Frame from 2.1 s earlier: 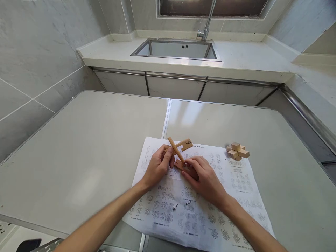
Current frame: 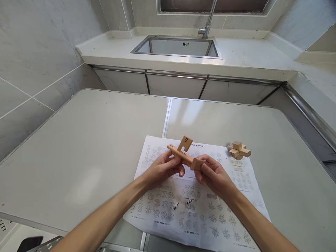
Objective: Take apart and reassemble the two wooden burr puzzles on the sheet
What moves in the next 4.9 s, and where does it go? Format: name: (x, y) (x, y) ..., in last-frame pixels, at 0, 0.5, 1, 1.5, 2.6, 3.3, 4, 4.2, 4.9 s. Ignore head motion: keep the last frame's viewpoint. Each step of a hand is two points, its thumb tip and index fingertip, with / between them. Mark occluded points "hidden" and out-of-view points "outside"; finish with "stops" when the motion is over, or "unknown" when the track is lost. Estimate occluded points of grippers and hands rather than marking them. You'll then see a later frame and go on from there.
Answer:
interlocked flat wooden burr puzzle slats: (182, 154) (184, 157) (183, 156) (183, 158) (186, 168) (185, 167) (186, 162) (187, 157) (187, 170)
flat notched wooden puzzle piece: (198, 165) (196, 167) (194, 165) (193, 166) (188, 172) (188, 172) (187, 167) (186, 160) (184, 172)
left hand: (182, 158)/(186, 159) (189, 164)/(189, 172) (187, 164)/(185, 175) (184, 168)/(185, 181) (187, 187)/(180, 195) (188, 184)/(185, 195) (187, 175)/(183, 185) (185, 166)/(184, 178) (194, 185)/(192, 197)
right hand: (201, 164)/(196, 163) (197, 166)/(192, 165) (198, 165)/(192, 163) (197, 166)/(188, 162) (195, 172)/(191, 178) (194, 174)/(192, 179) (194, 170)/(183, 168) (196, 165)/(186, 161) (193, 165)/(189, 171)

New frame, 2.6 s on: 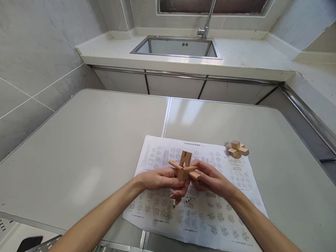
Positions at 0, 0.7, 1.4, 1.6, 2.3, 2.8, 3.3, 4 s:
interlocked flat wooden burr puzzle slats: (184, 167) (184, 167) (185, 161) (186, 156) (185, 169) (185, 161) (188, 163) (211, 143)
flat notched wooden puzzle piece: (187, 172) (187, 171) (186, 166) (185, 159) (183, 171) (183, 161) (186, 163) (211, 143)
left hand: (185, 185)/(179, 194) (187, 183)/(184, 193) (185, 173)/(182, 184) (184, 165)/(183, 177) (192, 184)/(191, 195) (193, 173)/(186, 184) (195, 177)/(184, 191) (188, 163)/(189, 177)
right hand: (194, 171)/(190, 177) (192, 173)/(191, 178) (193, 169)/(182, 167) (195, 164)/(185, 160) (192, 165)/(188, 170) (193, 161)/(191, 166) (195, 162)/(196, 165) (209, 149)/(209, 150)

